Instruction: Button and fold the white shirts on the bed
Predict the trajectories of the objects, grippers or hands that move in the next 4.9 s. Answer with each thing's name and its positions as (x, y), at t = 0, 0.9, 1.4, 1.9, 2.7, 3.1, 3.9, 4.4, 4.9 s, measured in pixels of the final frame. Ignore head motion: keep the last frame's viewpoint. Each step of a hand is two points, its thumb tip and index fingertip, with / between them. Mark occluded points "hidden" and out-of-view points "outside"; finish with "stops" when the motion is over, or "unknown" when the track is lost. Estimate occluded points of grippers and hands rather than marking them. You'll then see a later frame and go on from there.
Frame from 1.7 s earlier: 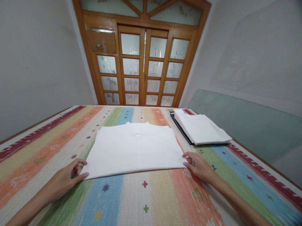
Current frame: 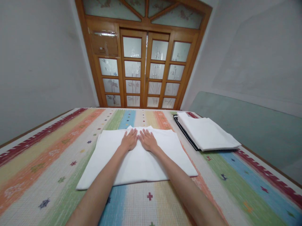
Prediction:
folded white shirt: (138, 154) (138, 154) (138, 154) (138, 154) (138, 154) (138, 154) (138, 154) (141, 155) (146, 162)
left hand: (137, 137)/(138, 131) (110, 137)/(107, 132) (142, 164)/(139, 148) (130, 170)/(129, 152) (115, 158)/(113, 146) (115, 158)/(113, 146) (115, 159)/(114, 146) (114, 156)/(115, 145) (120, 139)/(116, 131)
right hand: (139, 136)/(140, 131) (166, 135)/(169, 131) (145, 158)/(145, 144) (161, 153)/(163, 143) (164, 150)/(166, 142) (170, 144)/(176, 140) (130, 138)/(133, 131) (134, 135)/(138, 128) unknown

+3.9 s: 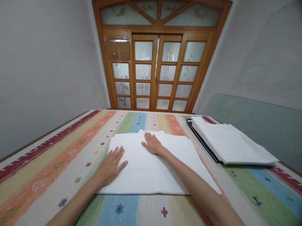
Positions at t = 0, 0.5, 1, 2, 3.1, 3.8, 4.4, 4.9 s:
folded white shirt: (152, 161) (153, 162) (159, 171) (155, 174) (159, 191) (162, 203) (160, 183) (153, 176)
left hand: (126, 164)/(125, 150) (126, 160)/(126, 149) (132, 143)/(128, 134) (128, 148)/(126, 143) (128, 161)/(127, 149) (125, 157)/(122, 151) (128, 132)/(122, 128) (132, 160)/(130, 153)

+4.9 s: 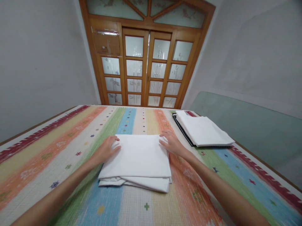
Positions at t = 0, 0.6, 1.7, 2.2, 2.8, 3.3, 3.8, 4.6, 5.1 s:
left hand: (120, 147)/(119, 143) (121, 183)/(127, 161) (123, 189)/(133, 169) (135, 154)/(136, 144) (144, 150)/(144, 140) (143, 149)/(141, 138) (138, 148)/(136, 137) (134, 146)/(127, 136) (125, 141)/(125, 137)
right hand: (161, 142)/(159, 139) (147, 180)/(139, 173) (146, 198)/(140, 174) (145, 158)/(145, 146) (146, 146)/(148, 136) (148, 146)/(155, 136) (151, 147)/(149, 138) (151, 149)/(152, 138) (151, 150)/(153, 138)

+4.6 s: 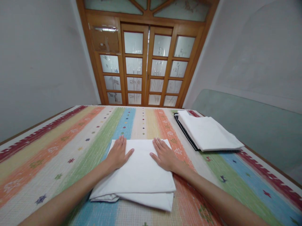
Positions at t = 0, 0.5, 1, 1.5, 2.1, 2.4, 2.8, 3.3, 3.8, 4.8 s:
folded white shirt: (138, 169) (138, 169) (138, 169) (138, 169) (137, 169) (138, 166) (148, 164) (151, 167) (157, 178) (199, 144)
left hand: (132, 150)/(125, 139) (122, 145)/(122, 140) (113, 141)/(118, 141) (112, 142)/(118, 142) (125, 140)/(129, 139) (120, 148)/(120, 152) (121, 163)/(119, 165) (128, 158)/(125, 160) (139, 165)/(134, 166) (179, 142)/(173, 130)
right hand: (151, 155)/(152, 142) (151, 155)/(153, 142) (151, 155)/(152, 142) (151, 155)/(153, 142) (132, 219)/(125, 184) (160, 182)/(147, 176) (177, 156)/(170, 149) (177, 160)/(175, 162) (173, 164)/(171, 162) (208, 132)/(205, 128)

